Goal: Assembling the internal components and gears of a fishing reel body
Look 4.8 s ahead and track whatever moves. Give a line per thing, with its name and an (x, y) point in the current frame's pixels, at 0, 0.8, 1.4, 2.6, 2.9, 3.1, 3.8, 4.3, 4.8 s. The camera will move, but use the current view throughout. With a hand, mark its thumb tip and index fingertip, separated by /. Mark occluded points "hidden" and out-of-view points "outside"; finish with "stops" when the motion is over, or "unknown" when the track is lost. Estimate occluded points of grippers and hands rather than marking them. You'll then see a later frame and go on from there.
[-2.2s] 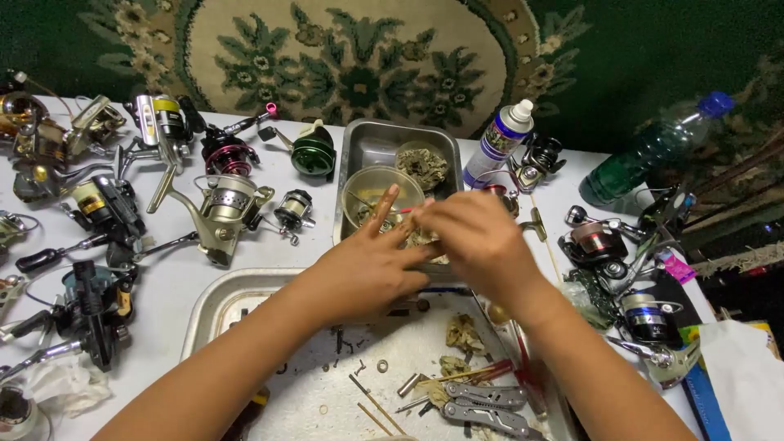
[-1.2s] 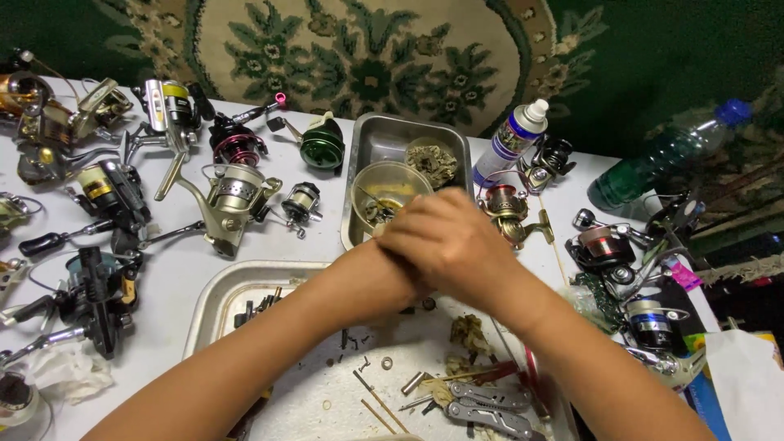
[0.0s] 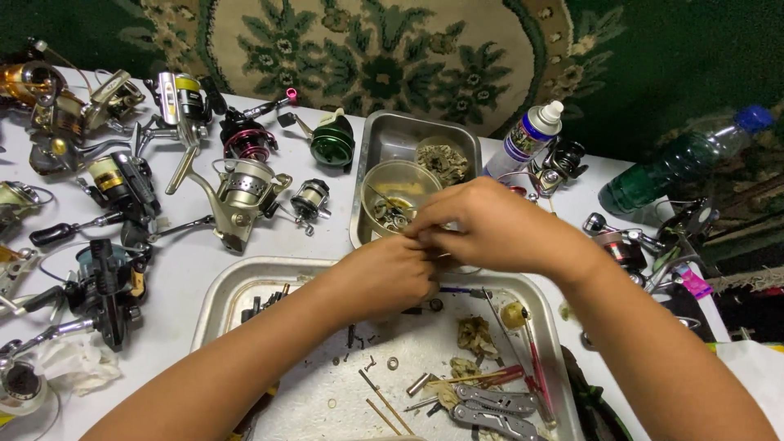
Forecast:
crumpled stained tissue: hidden hidden hidden (514, 229) hidden hidden hidden hidden (496, 154)
left hand: (410, 286)/(409, 288) (409, 264)/(406, 269) (430, 274)/(437, 278) (414, 289)/(424, 292) (403, 286)/(423, 288) (403, 263)/(405, 273) (411, 247)/(418, 252) (405, 266)/(409, 275) (445, 297)/(440, 280)
right hand: (423, 242)/(404, 236) (404, 223)/(400, 217) (411, 230)/(403, 228) (476, 242)/(460, 239) (446, 246)/(449, 237) (429, 248)/(417, 248) (403, 236)/(389, 242) (454, 225)/(454, 217) (504, 172)/(500, 159)

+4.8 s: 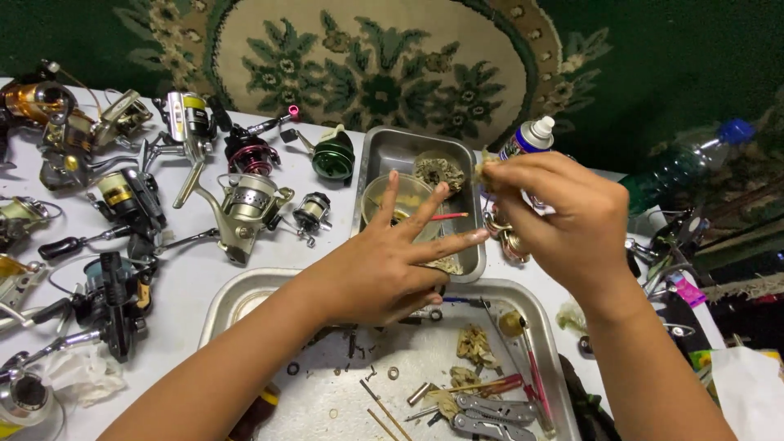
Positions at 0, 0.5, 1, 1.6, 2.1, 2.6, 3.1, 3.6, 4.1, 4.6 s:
crumpled stained tissue: (485, 167) (448, 163) (410, 160) (400, 220) (401, 222) (428, 292) (429, 349) stops
small black ring bearing: hidden hidden (389, 211) (380, 190) (379, 186) (387, 185) (405, 201) (422, 217) stops
left hand: (442, 304)/(436, 288) (414, 286)/(410, 283) (376, 213)/(405, 204) (364, 186)/(398, 187) (363, 178)/(400, 179) (377, 180)/(395, 172) (407, 204)/(407, 187) (419, 225)/(418, 201) (421, 222)/(419, 202) (425, 221)/(428, 201)
right hand: (494, 183)/(489, 171) (503, 256)/(471, 240) (433, 176)/(416, 156) (407, 219)/(397, 211) (404, 242)/(395, 236) (437, 293)/(423, 293) (459, 256)/(449, 243) (427, 228)/(426, 205) (424, 233)/(424, 212) (423, 230)/(425, 213)

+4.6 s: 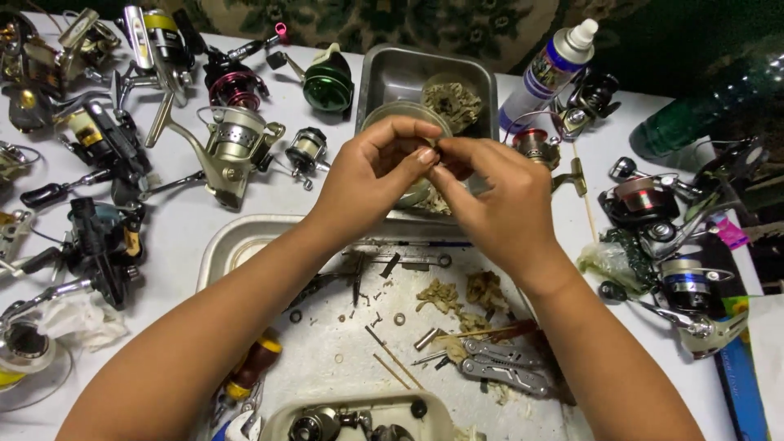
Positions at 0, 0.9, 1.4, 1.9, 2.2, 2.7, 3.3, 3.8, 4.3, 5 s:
small black ring bearing: (434, 149) (447, 141) (453, 142) (448, 143) (441, 148) (445, 146) (450, 173) (427, 153) (432, 158) (439, 163)
left hand: (435, 152)/(439, 128) (420, 140)/(437, 125) (427, 154)/(442, 138) (432, 154)/(440, 129) (433, 154)/(438, 132) (435, 156)/(435, 135) (444, 179)/(454, 158) (429, 162)/(436, 135) (426, 152)/(430, 127) (433, 165)/(444, 142)
right hand: (433, 164)/(436, 143) (449, 155)/(448, 126) (457, 160)/(450, 130) (452, 159)/(446, 133) (441, 164)/(441, 141) (445, 158)/(446, 126) (456, 173)/(446, 152) (455, 181)/(454, 197) (402, 328)/(406, 316) (488, 205)/(490, 187)

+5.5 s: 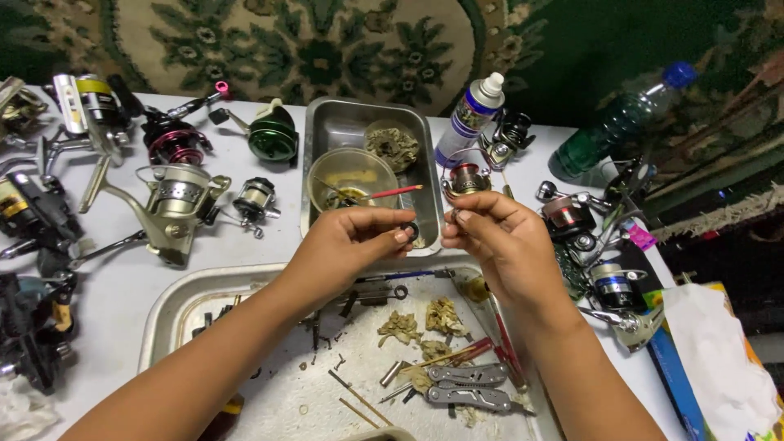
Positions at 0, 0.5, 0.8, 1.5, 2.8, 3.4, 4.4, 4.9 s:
small black ring bearing: (410, 230) (423, 243) (421, 246) (420, 246) (425, 245) (431, 261) (426, 255) (429, 253)
left hand: (404, 240)/(412, 215) (416, 251)/(421, 229) (417, 254)/(422, 231) (419, 258)/(422, 232) (420, 258)/(421, 246) (430, 273)/(434, 268) (417, 262)/(422, 258) (421, 264)/(424, 251)
right hand: (458, 218)/(453, 203) (435, 246)/(433, 229) (428, 251)/(427, 235) (423, 257)/(425, 239) (428, 255)/(428, 234) (436, 267)/(430, 251) stops

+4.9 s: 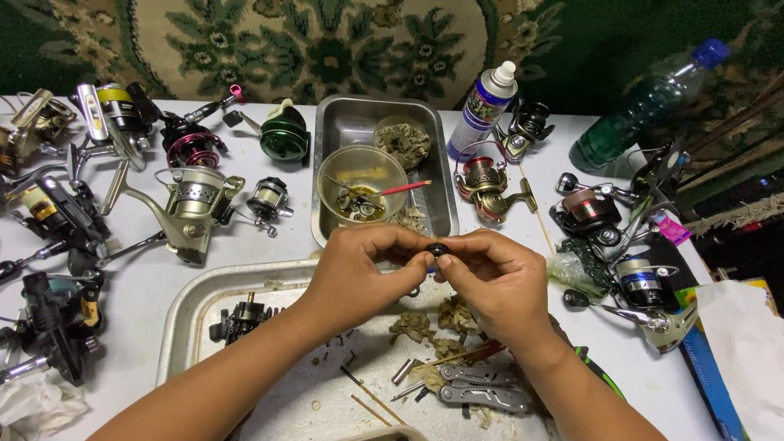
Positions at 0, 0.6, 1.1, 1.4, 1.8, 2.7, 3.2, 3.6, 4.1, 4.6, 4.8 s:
small black ring bearing: (436, 250) (438, 253) (437, 255) (441, 268) (438, 256) (422, 257) (406, 228) (414, 243) (414, 245) (420, 246) (436, 256)
left hand: (427, 262)/(431, 249) (434, 260)/(434, 249) (430, 263)/(430, 257) (433, 274)/(429, 272) (431, 265)/(430, 255) (417, 252)/(426, 246) (404, 236)/(412, 233) (416, 249)/(422, 247) (413, 252)/(426, 250) (419, 247)/(425, 244) (395, 228)/(410, 203)
right hand: (441, 261)/(442, 245) (442, 263)/(443, 250) (442, 260)/(442, 248) (439, 275)/(441, 265) (441, 262)/(444, 251) (429, 272)/(414, 234) (461, 269)/(436, 243) (474, 262)/(431, 245) (467, 261)/(412, 249) (413, 252)/(412, 235) (432, 256)/(429, 251)

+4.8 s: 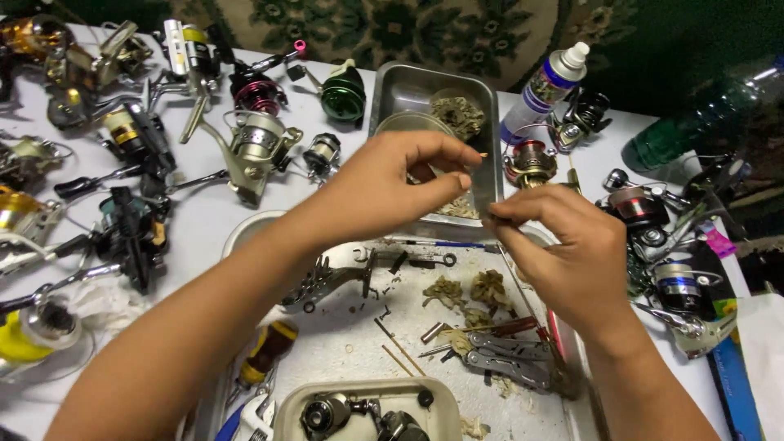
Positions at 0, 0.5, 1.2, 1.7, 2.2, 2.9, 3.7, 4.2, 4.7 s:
small black ring bearing: (494, 218) (520, 252) hidden hidden hidden (505, 272) (454, 243) (454, 250) (451, 258)
open black reel body: hidden (298, 287) (291, 264) (340, 254) (438, 258) (404, 242) (397, 250) (408, 254) (413, 257)
left hand: (464, 180)/(480, 161) (318, 234)/(315, 200) (298, 273)/(277, 258) (346, 287)/(337, 232) (449, 288)/(459, 248) (421, 270)/(420, 233) (424, 280)/(426, 236) (430, 283)/(429, 235) (432, 284)/(429, 237)
right hand: (489, 218)/(489, 211) (531, 252)/(518, 240) (356, 267)/(352, 264) (407, 254)/(408, 256) (521, 289)/(510, 225) (508, 281)/(498, 259) (456, 256)/(450, 229) (454, 266)/(453, 236) (452, 272)/(453, 242)

